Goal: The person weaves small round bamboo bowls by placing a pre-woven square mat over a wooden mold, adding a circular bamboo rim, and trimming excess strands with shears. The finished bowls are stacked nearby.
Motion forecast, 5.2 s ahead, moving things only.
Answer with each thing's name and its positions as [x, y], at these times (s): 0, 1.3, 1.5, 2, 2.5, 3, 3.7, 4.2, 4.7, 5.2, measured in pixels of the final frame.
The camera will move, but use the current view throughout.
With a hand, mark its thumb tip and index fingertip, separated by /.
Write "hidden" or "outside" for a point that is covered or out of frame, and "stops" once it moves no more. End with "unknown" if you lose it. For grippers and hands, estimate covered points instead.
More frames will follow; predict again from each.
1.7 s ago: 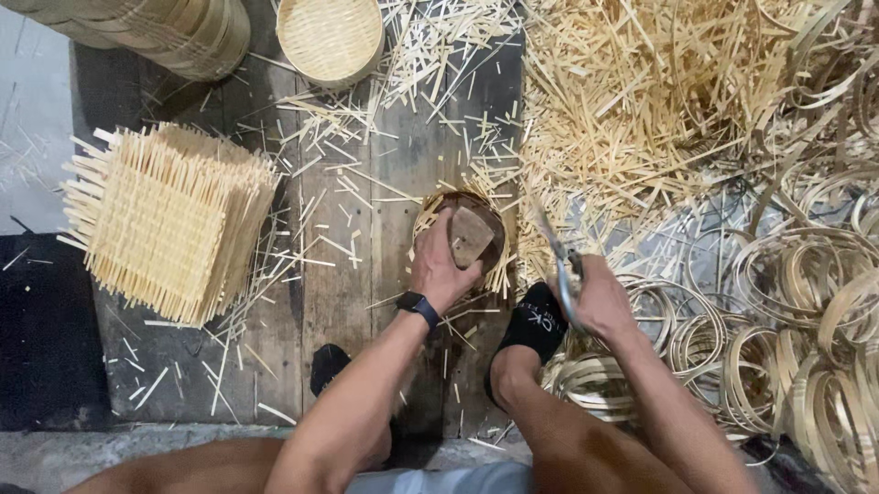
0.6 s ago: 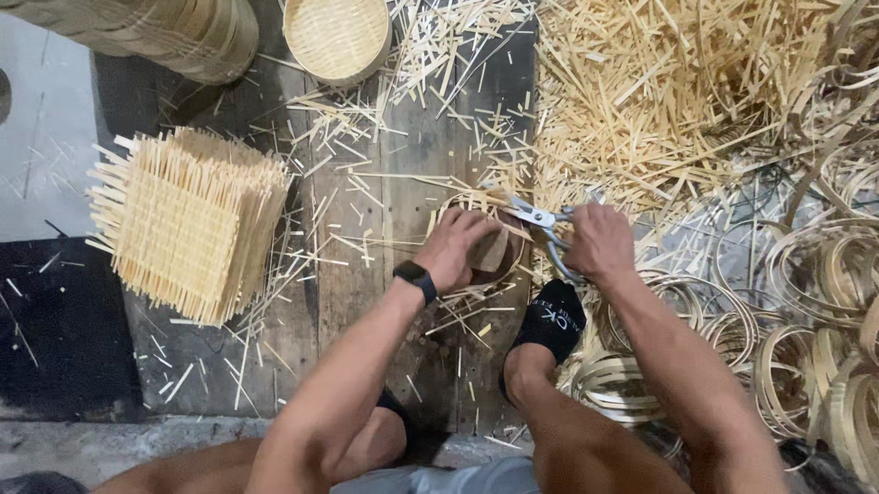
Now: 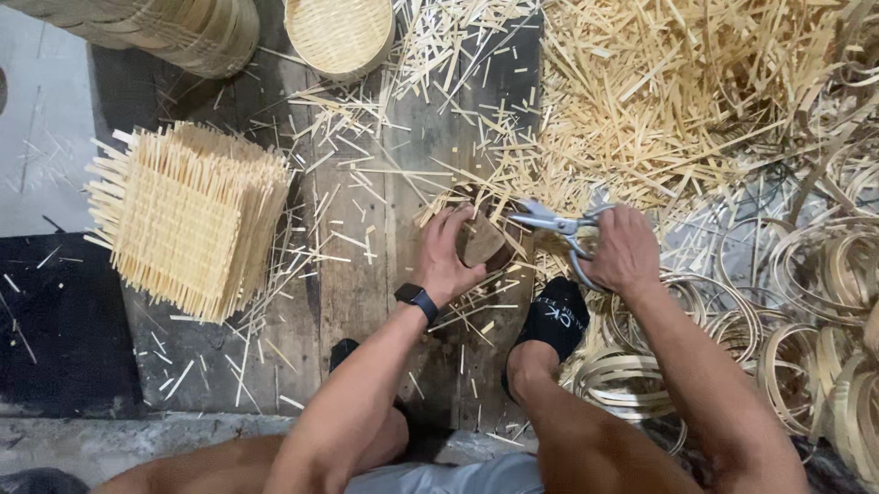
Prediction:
metal shears: [566, 228] [558, 232] [542, 226] [541, 221] [551, 233] [625, 185] stops
round wooden mold with handle: [481, 240] [482, 243] [486, 243] [486, 246] [480, 246] [490, 251] [498, 250] [490, 240] [492, 241] [496, 244]
round woven bamboo bowl: [475, 237] [473, 241] [477, 243] [476, 245] [472, 246] [484, 247] [494, 249] [486, 244] [486, 242] [475, 237]
left hand: [480, 268]/[468, 213] [468, 272]/[484, 217] [468, 272]/[494, 219] [487, 280]/[484, 210] [458, 284]/[503, 230] [464, 205]/[461, 202] [448, 240]/[444, 244] [444, 246]/[446, 243] [456, 253]/[453, 239] [470, 222]/[477, 214]
right hand: [567, 253]/[605, 225] [571, 241]/[590, 222] [557, 252]/[583, 225] [564, 238]/[585, 222] [567, 247]/[581, 228] [560, 236]/[577, 225] [534, 257]/[537, 258] [532, 262]/[530, 259] [527, 265]/[516, 267] [495, 251]/[500, 235]

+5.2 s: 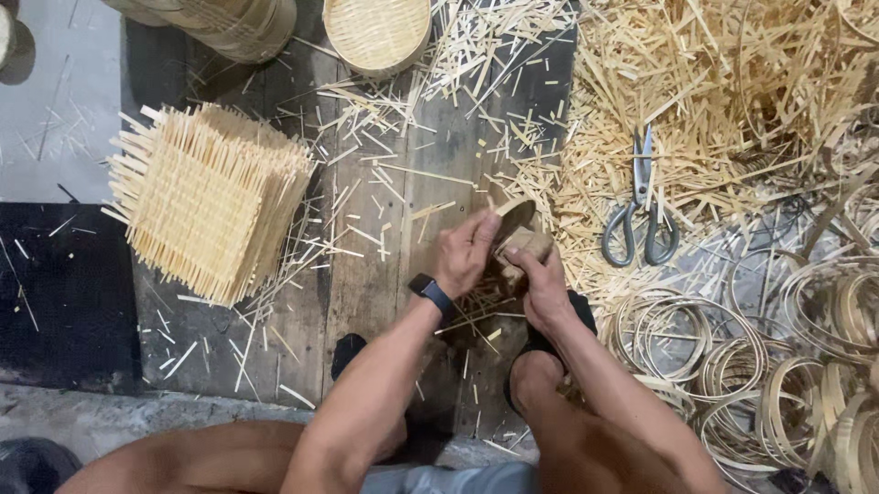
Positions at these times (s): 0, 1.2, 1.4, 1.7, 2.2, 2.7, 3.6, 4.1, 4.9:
round wooden mold with handle: [516, 244] [535, 272] [540, 269] [538, 276] [486, 239] [467, 249] [467, 249] [467, 249] hidden
round woven bamboo bowl: [494, 236] outside [376, 1] [375, 0] [385, 3] stops
square woven bamboo mat: [190, 213] [190, 213] [190, 213] [190, 213] [190, 213] [190, 213] [165, 198] [265, 190] [494, 225]
square woven bamboo mat: hidden hidden hidden hidden hidden hidden hidden [245, 197] [276, 202]
left hand: [490, 221]/[497, 213] [384, 71]/[394, 49] [382, 69]/[392, 48] [382, 68]/[391, 48] [490, 210]/[496, 203] [404, 211]/[399, 205] [195, 203]/[189, 199] [305, 265]/[266, 202] [463, 291]/[492, 268]
right hand: [513, 252]/[519, 236] [563, 292]/[566, 261] [569, 292]/[571, 259] [573, 298]/[573, 266] [534, 252]/[540, 232] [578, 249]/[559, 255] [537, 256]/[528, 261] [553, 274]/[543, 275] [565, 234]/[554, 226]

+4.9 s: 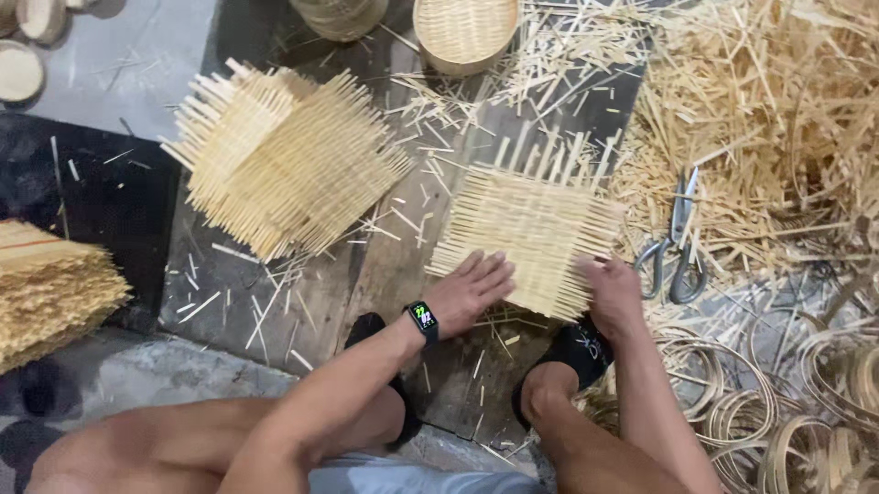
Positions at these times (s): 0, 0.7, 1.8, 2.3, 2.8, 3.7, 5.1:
bamboo rim ring: hidden hidden [701, 372] [597, 425] [611, 405] [585, 377] [734, 406]
left hand: [484, 292]/[517, 275] [471, 236]/[465, 222] [638, 315]/[648, 325] [585, 285]/[616, 332] [584, 247]/[594, 319] [553, 229]/[546, 265] [547, 277]/[545, 258]
right hand: [590, 254]/[580, 246] [579, 267]/[588, 251] [745, 345]/[766, 324] [604, 367]/[615, 352] [591, 330]/[614, 316] [643, 299]/[607, 314] [825, 358]/[829, 358]

